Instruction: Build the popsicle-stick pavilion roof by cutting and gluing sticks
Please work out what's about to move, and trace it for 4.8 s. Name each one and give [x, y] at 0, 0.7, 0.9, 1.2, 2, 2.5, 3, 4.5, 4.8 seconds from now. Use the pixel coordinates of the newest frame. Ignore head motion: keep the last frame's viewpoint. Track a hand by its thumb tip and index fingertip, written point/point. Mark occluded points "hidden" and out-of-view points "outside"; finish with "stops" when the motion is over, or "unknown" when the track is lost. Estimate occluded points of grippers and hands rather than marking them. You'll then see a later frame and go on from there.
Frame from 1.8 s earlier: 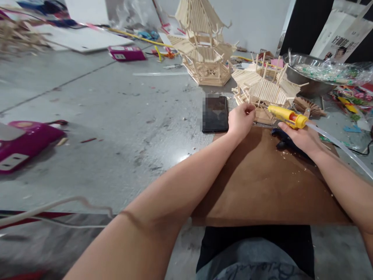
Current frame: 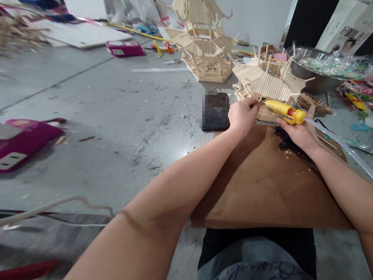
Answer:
yellow hot glue gun: [285, 112] [285, 111] [288, 112] [289, 112] [293, 114] [305, 112] [321, 110] [366, 113] [351, 109]
left hand: [259, 104]/[259, 105] [258, 104]/[259, 105] [259, 105]/[259, 105] [260, 104]/[259, 105] [260, 107]/[258, 109] [260, 104]/[257, 108] [260, 104]/[257, 107] [269, 132]/[269, 131] [270, 133]/[267, 133]
right hand: [276, 121]/[278, 117] [276, 120]/[279, 117] [278, 120]/[281, 117] [280, 120]/[281, 118] [282, 122]/[285, 123] unknown

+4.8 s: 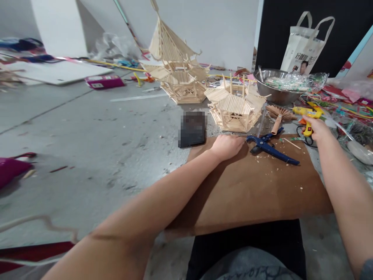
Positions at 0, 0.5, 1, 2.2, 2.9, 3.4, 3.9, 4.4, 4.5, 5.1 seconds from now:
yellow hot glue gun: [308, 114] [296, 116] [296, 120] stops
small open-roofed stick pavilion: [234, 106] [234, 106] [234, 106] [234, 106] [234, 106] [234, 106] [232, 102] [231, 99] stops
left hand: [243, 142]/[242, 143] [231, 135]/[229, 121] [234, 137]/[235, 123] [239, 141]/[238, 143] [237, 139]/[237, 142] [235, 140]/[237, 139] [235, 142]/[236, 140] stops
right hand: [301, 116]/[305, 117] [294, 115]/[295, 118] [298, 116]/[309, 122] [267, 151]/[270, 147] [267, 145]/[268, 143] [257, 134]/[259, 134] [245, 133]/[247, 133] [241, 130]/[243, 132] [257, 116]/[257, 120] [287, 93]/[286, 92]

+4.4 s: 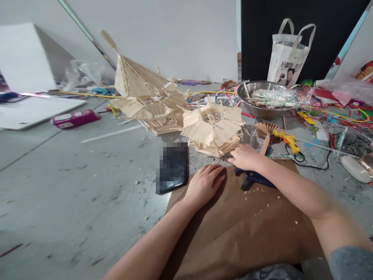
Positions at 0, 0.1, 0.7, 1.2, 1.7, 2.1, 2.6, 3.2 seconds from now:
right hand: [229, 159]/[232, 160] [245, 141]/[246, 145] [276, 107]/[275, 106] [265, 110]/[261, 114] [250, 112]/[241, 124] [252, 117]/[252, 123] [269, 122]/[265, 122] [273, 128]/[268, 128]

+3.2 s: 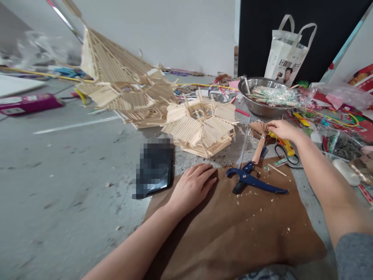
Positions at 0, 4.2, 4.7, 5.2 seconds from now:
right hand: [268, 129]/[264, 128] [229, 115]/[229, 113] [228, 114]/[230, 111] [233, 113]/[233, 111]

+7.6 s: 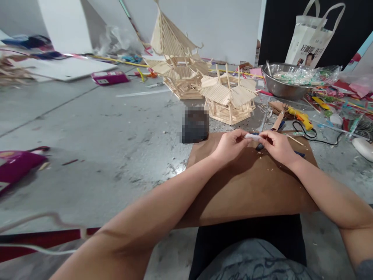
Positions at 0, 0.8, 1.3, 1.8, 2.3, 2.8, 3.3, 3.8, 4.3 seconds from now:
small white strip: [252, 137] [256, 137] [255, 135] [256, 140] [254, 139] [254, 140] [254, 140] [254, 140] [234, 124]
left hand: [250, 139]/[249, 140] [249, 140]/[249, 141] [249, 140]/[248, 139] [251, 144]/[255, 139] [251, 146]/[252, 141] [251, 147]/[253, 142] [253, 147]/[254, 141] [255, 147]/[257, 144] [237, 130]/[235, 127]
right hand: [259, 140]/[258, 140] [262, 136]/[262, 137] [258, 139]/[258, 136] [257, 142]/[256, 139] [256, 143]/[252, 138] [255, 144]/[250, 139] [255, 143]/[250, 138] [256, 144]/[251, 139] [257, 145]/[253, 142]

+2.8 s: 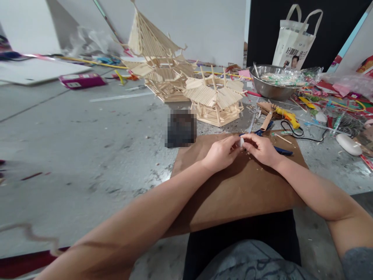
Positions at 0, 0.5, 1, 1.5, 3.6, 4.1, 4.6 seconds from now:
small white strip: [242, 142] [242, 141] [243, 141] [221, 127] [227, 130] stops
left hand: [239, 148]/[241, 143] [242, 148]/[243, 142] [243, 149]/[245, 145] [225, 132]/[223, 130] [230, 136]/[230, 134] [229, 137]/[228, 138] [229, 137]/[227, 137]

